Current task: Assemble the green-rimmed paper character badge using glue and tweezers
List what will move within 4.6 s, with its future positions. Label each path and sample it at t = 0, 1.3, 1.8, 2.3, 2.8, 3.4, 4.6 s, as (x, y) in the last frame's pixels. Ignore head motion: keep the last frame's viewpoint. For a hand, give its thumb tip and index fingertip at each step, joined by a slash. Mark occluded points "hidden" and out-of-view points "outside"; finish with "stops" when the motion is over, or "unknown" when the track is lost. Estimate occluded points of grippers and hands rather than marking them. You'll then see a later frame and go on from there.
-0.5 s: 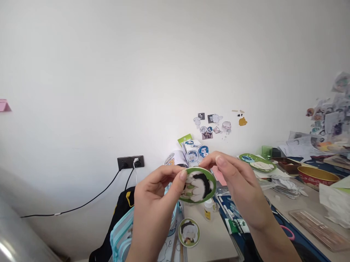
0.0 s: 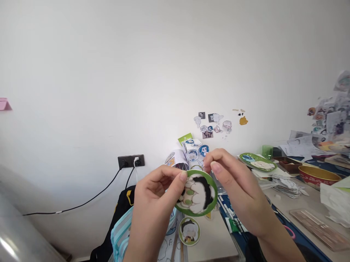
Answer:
green-rimmed paper character badge: (196, 194) (189, 189) (190, 189) (191, 193) (188, 191) (189, 193) (188, 199)
left hand: (186, 172)/(186, 186) (194, 176)/(194, 184) (195, 175)/(195, 184) (192, 174)/(190, 183) (184, 168)/(180, 182) (186, 171)/(184, 182) (189, 174)/(193, 188)
right hand: (214, 162)/(210, 178) (206, 178)/(201, 180) (205, 177)/(201, 182) (205, 178)/(204, 186) (207, 170)/(217, 196) (202, 182)/(221, 200) (202, 184)/(218, 203)

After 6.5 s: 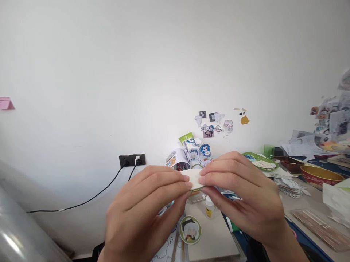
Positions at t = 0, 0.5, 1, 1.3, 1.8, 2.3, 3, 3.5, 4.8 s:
green-rimmed paper character badge: (193, 179) (192, 177) (195, 181) (193, 182) (197, 179) (198, 177) (200, 179) (202, 189) (201, 189)
left hand: (179, 188)/(192, 193) (182, 187)/(192, 193) (183, 189)/(193, 192) (182, 181)/(187, 186) (184, 188)/(195, 190) (185, 183)/(197, 189) (187, 184)/(199, 185) (190, 172)/(194, 179) (192, 169)/(193, 178)
right hand: (203, 185)/(199, 186) (203, 184)/(198, 186) (206, 182)/(201, 185) (203, 182)/(201, 179) (210, 177)/(208, 183) (209, 180)/(206, 184) (212, 178)/(208, 184) (212, 167)/(214, 183) (208, 169)/(220, 187)

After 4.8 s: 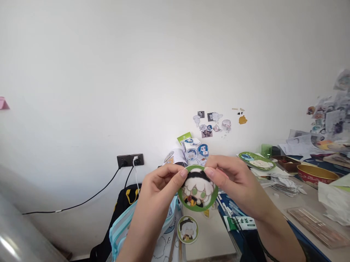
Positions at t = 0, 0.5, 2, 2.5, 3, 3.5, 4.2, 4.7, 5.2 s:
green-rimmed paper character badge: (198, 188) (199, 191) (202, 195) (200, 189) (198, 184) (199, 186) (204, 181) (202, 183) (209, 177)
left hand: (189, 168)/(190, 178) (191, 171)/(190, 180) (197, 175)/(196, 186) (190, 170)/(195, 180) (196, 173)/(194, 182) (192, 176)/(197, 184) (191, 175)/(194, 179) (198, 189)/(199, 186) (184, 184)/(194, 184)
right hand: (204, 169)/(216, 186) (206, 167)/(219, 187) (204, 170)/(206, 184) (200, 167)/(203, 180) (198, 167)/(201, 177) (199, 170)/(202, 179) (204, 164)/(205, 173) (222, 164)/(217, 167) (222, 172)/(220, 168)

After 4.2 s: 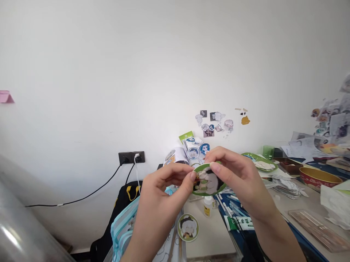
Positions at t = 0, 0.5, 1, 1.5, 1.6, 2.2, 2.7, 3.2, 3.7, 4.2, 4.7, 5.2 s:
green-rimmed paper character badge: (208, 180) (207, 182) (214, 176) (212, 182) (213, 183) (201, 177) (200, 175) (198, 173) (197, 165) (191, 157) (194, 158) (195, 160)
left hand: (195, 174)/(198, 177) (202, 188)/(204, 185) (188, 183)/(198, 183) (188, 186)/(198, 189) (189, 188)/(198, 191) (190, 174)/(187, 178) (190, 172)/(186, 178) (185, 165)/(184, 171) (194, 169)/(190, 172) (191, 166)/(181, 159) (193, 169)/(182, 156) (196, 170)/(185, 157)
right hand: (209, 163)/(209, 172) (228, 163)/(223, 166) (227, 172)/(226, 168) (227, 180)/(221, 180) (228, 181)/(221, 183) (213, 173)/(215, 178) (211, 168)/(214, 172) (210, 162)/(211, 171) (208, 156)/(213, 169) (198, 165)/(206, 181) (203, 165)/(210, 183) (207, 161)/(211, 183)

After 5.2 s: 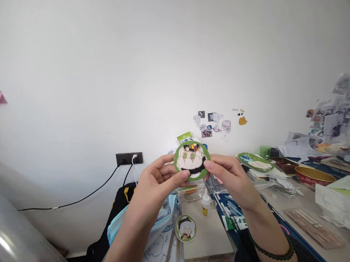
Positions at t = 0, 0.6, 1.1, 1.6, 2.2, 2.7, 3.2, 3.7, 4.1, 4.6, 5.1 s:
green-rimmed paper character badge: (192, 161) (193, 162) (192, 164) (192, 167) (193, 167) (193, 168) (202, 164) (202, 164) (200, 165) (196, 184) (189, 181)
left hand: (193, 170)/(182, 158) (209, 181)/(202, 178) (206, 181)/(201, 183) (209, 185)/(205, 195) (206, 184)/(202, 188) (204, 185)/(199, 191) (189, 171)/(190, 182) (188, 172)/(188, 182) (186, 168)/(186, 178) (180, 164)/(183, 173) (180, 165)/(181, 173)
right hand: (204, 161)/(208, 183) (207, 156)/(223, 177) (208, 157)/(223, 178) (210, 155)/(218, 180) (216, 157)/(219, 182) (208, 162)/(221, 180) (217, 159)/(229, 178) (217, 160)/(223, 179) (217, 160)/(219, 179) (212, 173)/(219, 190) (204, 175)/(202, 182)

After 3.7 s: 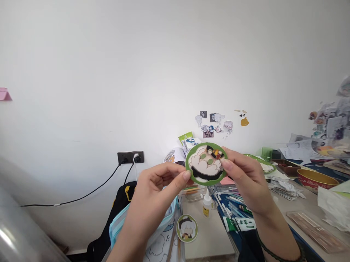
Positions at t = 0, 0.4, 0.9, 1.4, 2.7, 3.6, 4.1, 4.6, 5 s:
green-rimmed paper character badge: (206, 164) (205, 165) (201, 184) (194, 181) (191, 216) (202, 226) (207, 235) (205, 230) (198, 220)
white glue bottle with yellow label: (207, 204) (207, 204) (207, 204) (207, 204) (209, 206) (250, 195) (250, 187) (249, 177) (249, 170)
left hand: (193, 172)/(192, 181) (190, 168)/(191, 178) (185, 164)/(187, 173) (185, 164)/(185, 173) (199, 220)/(195, 197) (216, 247)/(201, 207) (220, 252)/(207, 216) (220, 248)/(205, 212) (208, 228)/(196, 208)
right hand: (222, 160)/(227, 179) (222, 160)/(224, 179) (217, 174)/(224, 191) (208, 175)/(207, 182) (210, 200)/(212, 196) (242, 194)/(239, 187) unknown

